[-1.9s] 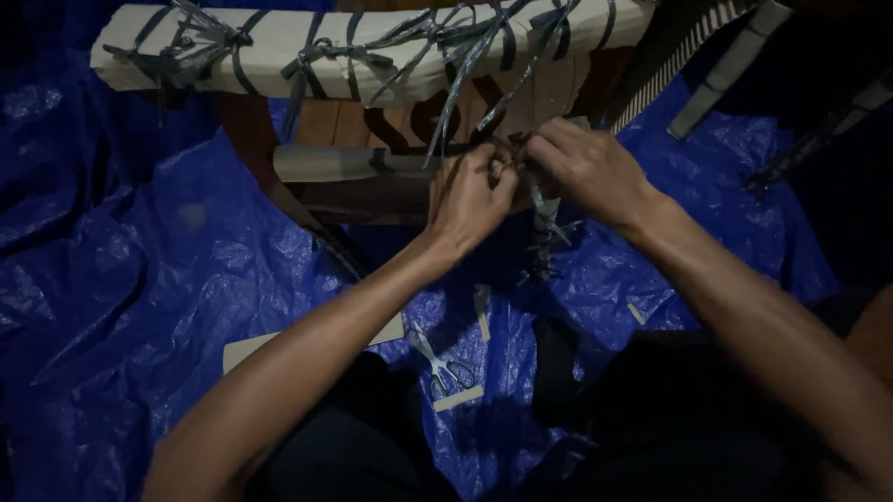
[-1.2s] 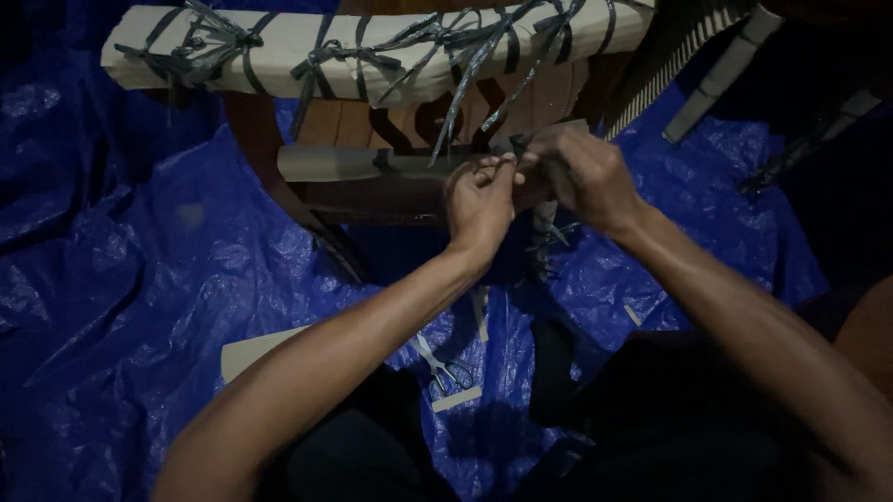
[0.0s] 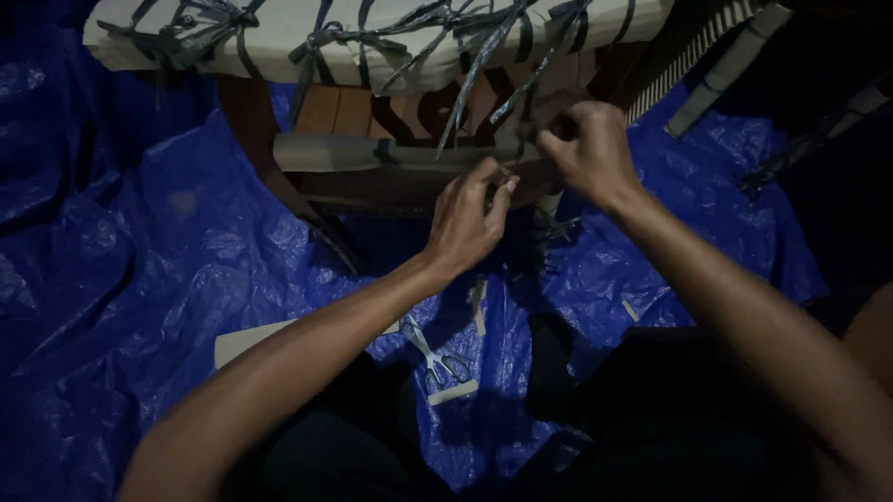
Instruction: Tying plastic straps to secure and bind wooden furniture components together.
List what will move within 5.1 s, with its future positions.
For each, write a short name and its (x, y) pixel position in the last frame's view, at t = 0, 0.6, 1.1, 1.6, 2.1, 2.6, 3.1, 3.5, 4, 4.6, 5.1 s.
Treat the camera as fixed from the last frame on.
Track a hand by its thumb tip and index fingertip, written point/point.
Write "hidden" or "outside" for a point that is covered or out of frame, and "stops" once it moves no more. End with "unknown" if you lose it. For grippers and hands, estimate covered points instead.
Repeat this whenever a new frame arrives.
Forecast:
dark plastic strap: (523, 151) (529, 153) (538, 135) (542, 131) (531, 144) (532, 142) (536, 140) (538, 143) (532, 155) (519, 144) (519, 144)
left hand: (510, 180)/(505, 185) (515, 182)/(508, 186) (528, 133)/(527, 122) (510, 177)/(527, 133) (517, 161)/(519, 140) (523, 158)/(514, 144) (519, 160)/(518, 132) (525, 179)/(529, 140) (516, 159)/(520, 125) (444, 179)/(448, 146) (451, 415)/(452, 388)
right hand: (538, 130)/(545, 114) (541, 129)/(540, 140) (531, 162)/(526, 141) (537, 137)/(538, 142) (537, 154)/(533, 147) (541, 154)/(536, 141) (549, 148)/(558, 141) (543, 153)/(548, 142) (541, 176)/(552, 170) (544, 237)/(560, 235) (545, 226)/(556, 203)

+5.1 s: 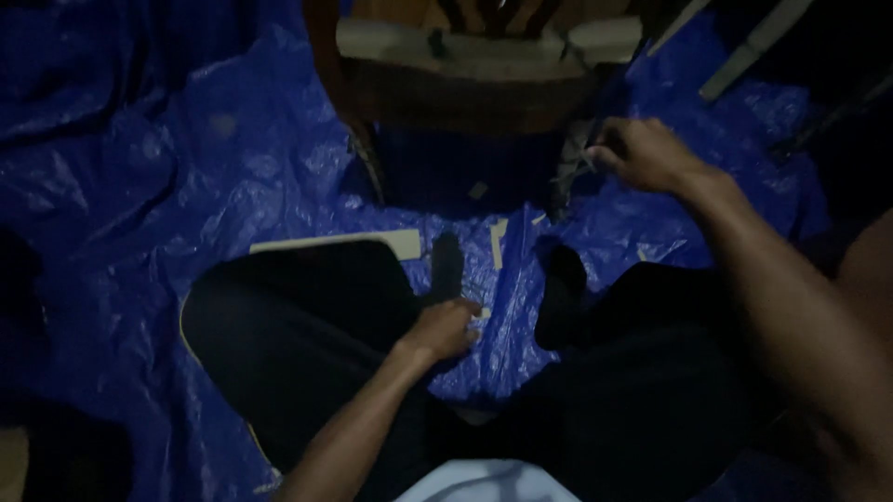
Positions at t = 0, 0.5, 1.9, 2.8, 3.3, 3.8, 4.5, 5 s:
dark plastic strap: hidden hidden hidden (504, 187) (539, 125) (524, 136) (494, 180) (446, 153)
left hand: (473, 334)/(475, 312) (356, 349)/(359, 341) (360, 310)/(316, 290) (511, 208)/(521, 207) (536, 194)/(538, 184) (535, 157)/(534, 154) (417, 76)/(421, 50) (435, 78)/(429, 77)
right hand: (589, 154)/(602, 135) (539, 224)/(536, 213) (482, 260)/(482, 262) (525, 170)/(503, 169) (550, 145)/(540, 143) (548, 156)/(543, 163) (499, 194)/(490, 202) (469, 110)/(455, 117)

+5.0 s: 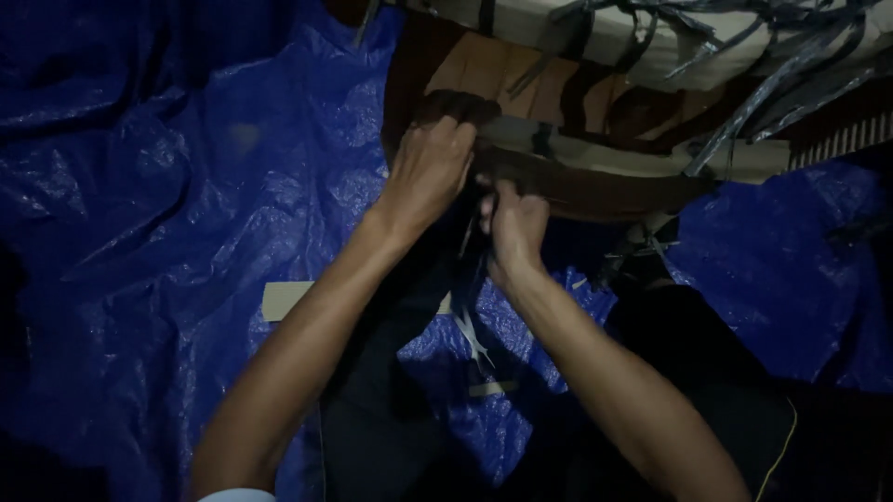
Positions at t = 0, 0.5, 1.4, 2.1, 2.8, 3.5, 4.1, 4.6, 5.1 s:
dark plastic strap: (469, 223) (486, 181) (464, 165) (487, 165) (488, 143) (477, 135) (483, 137) (483, 134) (473, 142)
left hand: (467, 146)/(461, 145) (477, 139)/(462, 145) (456, 129)/(457, 116) (460, 156)/(471, 141) (469, 140)/(467, 131) (467, 180)/(471, 165) (481, 160)/(481, 162) (476, 163)/(469, 160) (455, 169)/(445, 143)
right hand: (499, 180)/(482, 184) (491, 177)/(481, 164) (484, 156)/(473, 174) (508, 73)/(503, 95) (487, 151)/(476, 154) (477, 169)/(469, 176) (489, 173)/(485, 180) (505, 173)/(486, 132) (496, 151)/(493, 134)

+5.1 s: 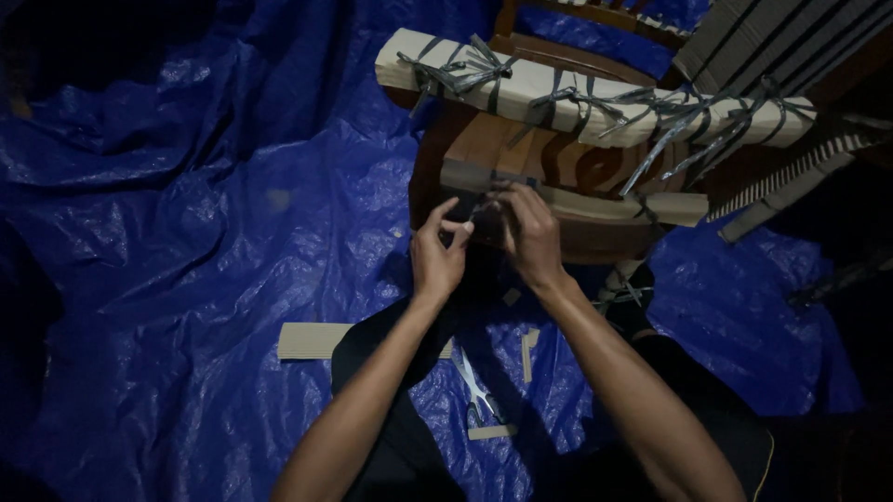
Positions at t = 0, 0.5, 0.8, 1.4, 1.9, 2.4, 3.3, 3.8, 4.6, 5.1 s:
left hand: (467, 224)/(461, 205) (471, 240)/(471, 238) (472, 246)/(472, 246) (477, 206)/(475, 205) (461, 213)/(464, 206) (472, 219)/(473, 216) (489, 206)/(494, 222) (463, 205)/(465, 204) (480, 226)/(476, 223) (478, 195)/(475, 185)
right hand: (499, 209)/(496, 197) (513, 176)/(516, 172) (506, 188)/(507, 186) (496, 220)/(487, 200) (499, 200)/(498, 200) (495, 201)/(490, 200) (501, 224)/(498, 212) (523, 203)/(525, 199) (490, 223)/(498, 208) (494, 213)/(497, 208)

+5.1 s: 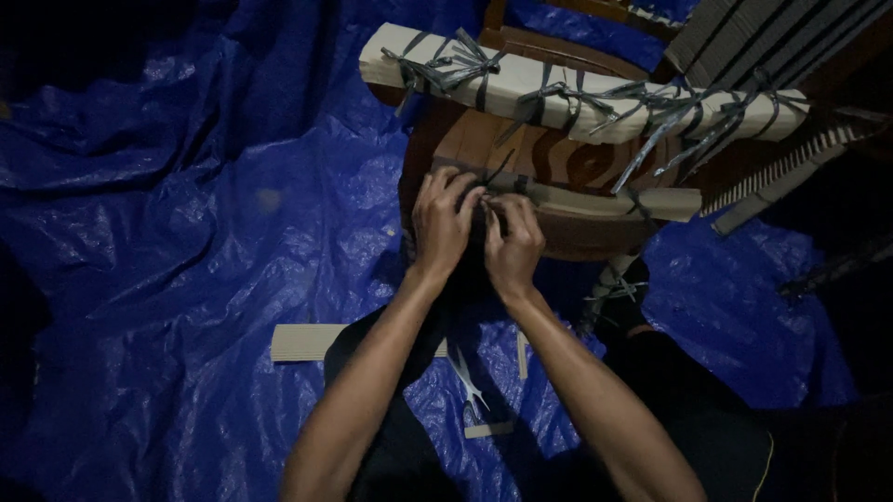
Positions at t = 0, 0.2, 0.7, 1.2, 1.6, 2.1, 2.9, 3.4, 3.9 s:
left hand: (472, 188)/(469, 178) (478, 192)/(477, 180) (475, 193)/(473, 184) (477, 194)/(474, 184) (477, 196)/(474, 184) (474, 188)/(471, 179) (471, 202)/(475, 191) (449, 195)/(466, 175) (461, 189)/(464, 170)
right hand: (488, 207)/(492, 201) (491, 209)/(491, 198) (494, 193)/(496, 196) (496, 192)/(496, 195) (484, 199)/(493, 201) (484, 198)/(485, 201) (485, 198)/(483, 205) (501, 203)/(503, 206) (507, 231)/(506, 233)

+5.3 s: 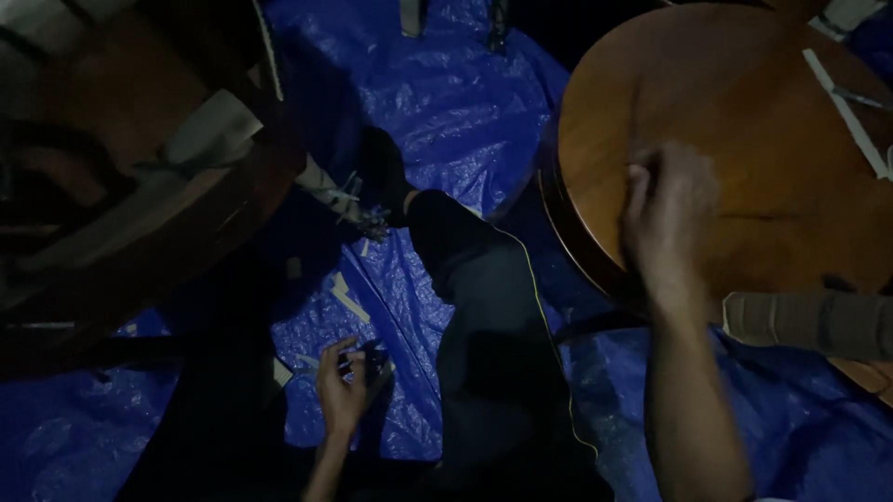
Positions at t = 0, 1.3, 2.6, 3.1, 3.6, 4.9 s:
dark plastic strap: (642, 156) (303, 315) (272, 341) hidden hidden hidden
long cardboard strip: outside outside outside outside (235, 428) (134, 376)
left hand: (358, 354)/(353, 339) (234, 291)/(259, 295) (99, 404)/(118, 394) outside (249, 412)/(235, 400) (137, 431)/(250, 298)
right hand: (636, 165)/(646, 165) (386, 341)/(393, 339) (420, 283)/(424, 294) unknown

